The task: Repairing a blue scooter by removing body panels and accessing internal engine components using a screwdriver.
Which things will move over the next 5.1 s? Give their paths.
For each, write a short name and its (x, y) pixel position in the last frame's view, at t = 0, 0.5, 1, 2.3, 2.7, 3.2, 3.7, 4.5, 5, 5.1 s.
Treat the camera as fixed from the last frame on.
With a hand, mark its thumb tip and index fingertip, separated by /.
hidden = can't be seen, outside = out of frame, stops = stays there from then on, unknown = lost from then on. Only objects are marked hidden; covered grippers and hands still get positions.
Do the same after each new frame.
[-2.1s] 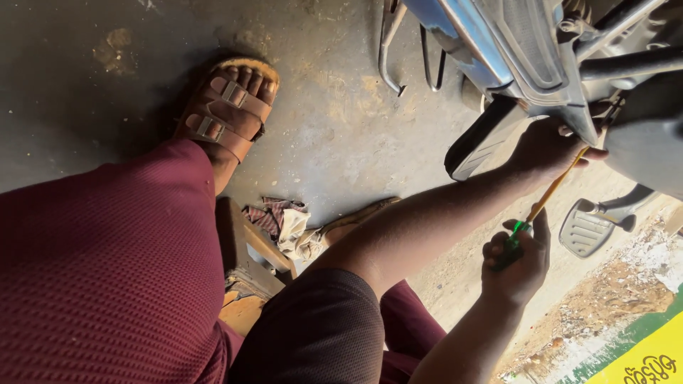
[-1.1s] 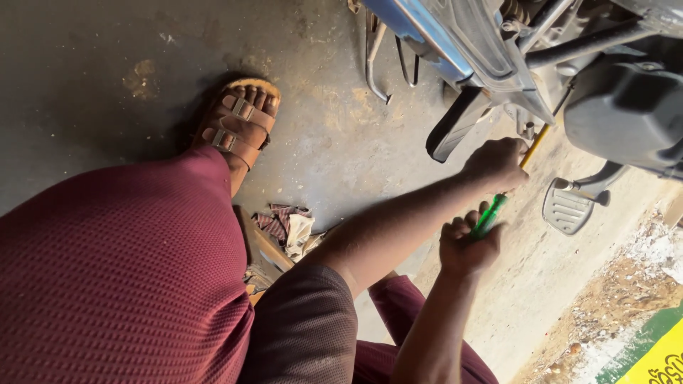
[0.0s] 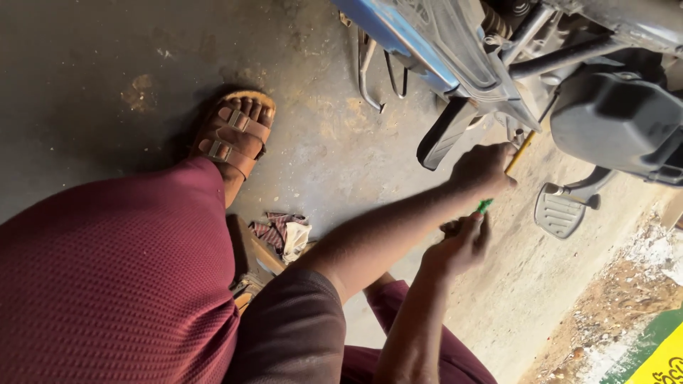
yellow screwdriver with green handle: (512, 163) (522, 163) (521, 177) (514, 169) (512, 171) (508, 160) (433, 184) (401, 212) (375, 236) (375, 236)
off-white rag: (296, 239) (296, 239) (296, 239) (296, 239) (296, 239) (296, 239) (296, 239) (392, 281) outside outside
left hand: (516, 187)/(513, 154) (515, 186)/(513, 160) (512, 190)/(511, 161) (506, 173)/(512, 153) (498, 175)/(505, 153) (492, 170)/(489, 162) (432, 192)/(419, 185) (397, 302)/(400, 281) outside/(460, 383) outside/(443, 377)
right hand: (485, 217)/(480, 208) (499, 206)/(481, 201) (502, 212)/(487, 208) (503, 193)/(485, 189) (492, 197)/(491, 195) (498, 190)/(480, 185) (437, 217)/(420, 203) (422, 267)/(409, 257) (598, 139)/(639, 141) (626, 141)/(656, 141)

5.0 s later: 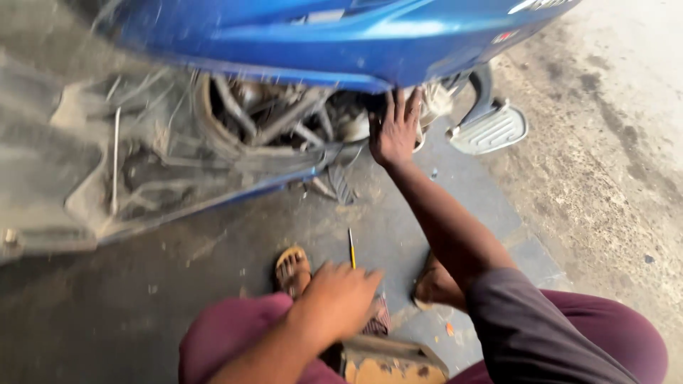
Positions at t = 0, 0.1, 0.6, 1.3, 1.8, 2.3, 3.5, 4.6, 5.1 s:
off-white rag: (434, 101) (434, 94) (451, 105) (437, 94) (459, 77) (360, 76) (363, 187) (238, 197) (221, 223)
left hand: (385, 308)/(376, 280) (373, 310)/(362, 284) (365, 306)/(370, 262) (371, 328)/(378, 288) (379, 305)/(377, 271) (392, 309)/(378, 280) (376, 201)/(374, 184) (411, 229)/(391, 194) (433, 293)/(427, 264)
right hand: (375, 111)/(394, 89) (385, 98)/(402, 79) (468, 101)/(466, 85) (448, 78)/(441, 67) (427, 86)/(450, 81) (346, 98)/(343, 78) (390, 215)/(394, 178) (260, 198)/(259, 174) (291, 244)/(287, 238)

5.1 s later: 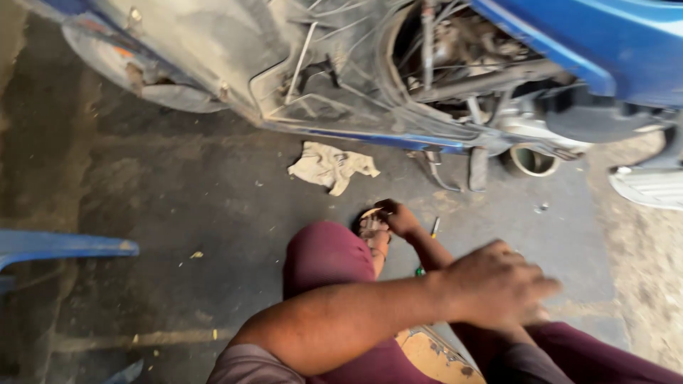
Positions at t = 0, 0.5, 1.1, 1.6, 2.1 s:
off-white rag: (331, 166) (331, 166) (277, 196) (284, 92) (284, 92)
left hand: (540, 314)/(546, 286) (509, 260)/(504, 230) (487, 234)/(479, 206) (496, 222)/(486, 203) (509, 258)/(503, 234)
right hand: (377, 213)/(374, 207) (334, 196)/(331, 180) (303, 160)/(296, 157) (468, 209)/(474, 210) outside

